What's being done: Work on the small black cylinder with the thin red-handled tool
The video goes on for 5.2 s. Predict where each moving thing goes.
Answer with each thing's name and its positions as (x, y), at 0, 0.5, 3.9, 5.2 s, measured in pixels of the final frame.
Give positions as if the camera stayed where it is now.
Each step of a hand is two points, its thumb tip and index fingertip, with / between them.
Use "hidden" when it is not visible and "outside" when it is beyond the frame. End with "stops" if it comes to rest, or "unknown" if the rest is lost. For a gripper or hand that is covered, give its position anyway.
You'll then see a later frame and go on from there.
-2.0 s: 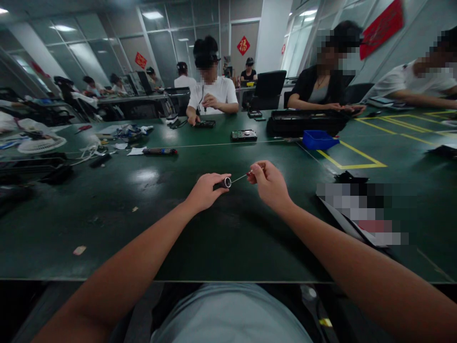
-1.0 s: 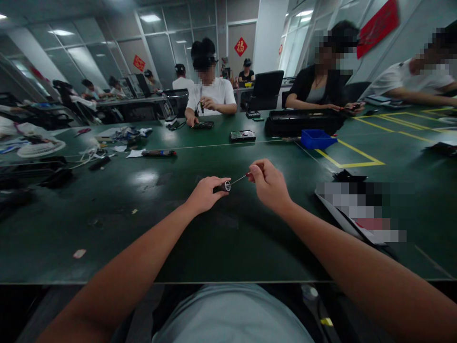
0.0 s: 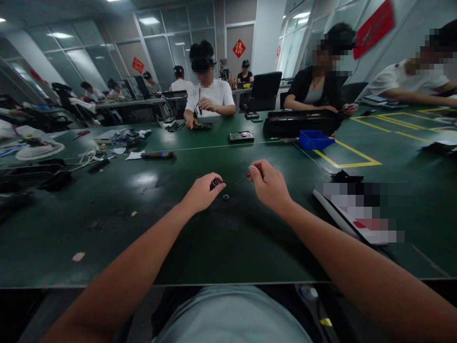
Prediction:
small black cylinder with silver rim: (216, 184) (223, 195) hidden (219, 186)
left hand: (224, 184)/(222, 182) (229, 199)/(227, 195) unknown

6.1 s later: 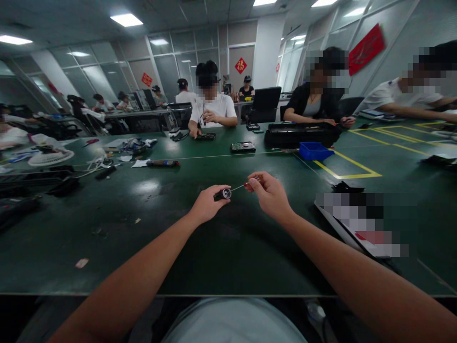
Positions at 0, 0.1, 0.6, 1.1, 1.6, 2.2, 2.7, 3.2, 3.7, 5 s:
right hand: (250, 179)/(248, 180) (248, 180)/(247, 182) (249, 180)/(249, 183) (249, 180)/(248, 182) (247, 180)/(254, 190) (251, 180)/(245, 180) (251, 176)/(248, 181) (257, 173)/(255, 179) (250, 180)/(247, 183) (251, 179)/(249, 183)

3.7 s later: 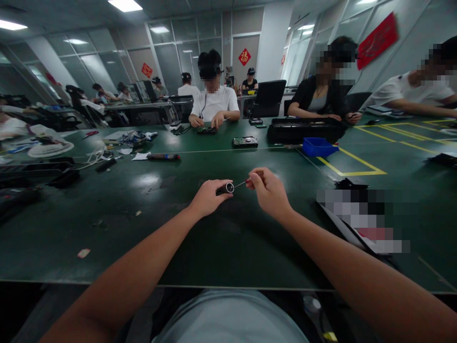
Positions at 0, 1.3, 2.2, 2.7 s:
left hand: (232, 195)/(233, 182) (229, 191)/(228, 180) (235, 199)/(235, 193) (239, 198)/(236, 196)

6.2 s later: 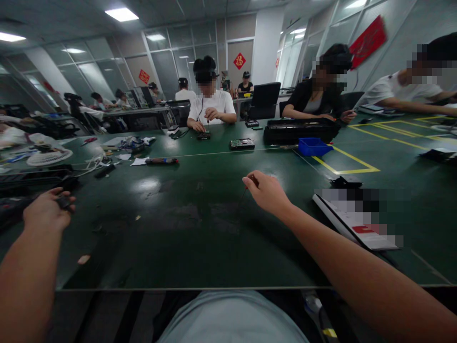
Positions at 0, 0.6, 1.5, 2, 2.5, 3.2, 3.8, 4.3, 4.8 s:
small black cylinder with silver rim: hidden (194, 178) (223, 194) stops
right hand: (245, 178)/(246, 184) (242, 181)/(243, 185) (252, 172)/(248, 177) (249, 173)/(246, 174) (243, 178)/(250, 187) (247, 176)/(240, 176) (248, 175)/(241, 179) (249, 178)/(244, 180) (251, 170)/(249, 176)

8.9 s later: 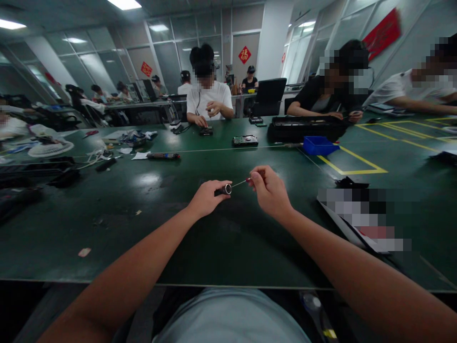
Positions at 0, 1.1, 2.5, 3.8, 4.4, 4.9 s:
small black cylinder with silver rim: (224, 190) (219, 187) (186, 177) hidden hidden (61, 193)
thin red-handled screwdriver: (246, 180) (249, 182) hidden (291, 201) (309, 207) (280, 197)
left hand: (229, 196)/(233, 183) (229, 190)/(226, 186) (192, 167)/(195, 168) unknown
right hand: (254, 173)/(252, 175) (254, 172)/(252, 177) (247, 181)/(249, 182) (277, 182)/(288, 190) (291, 193)/(311, 207) (269, 183)/(280, 195)

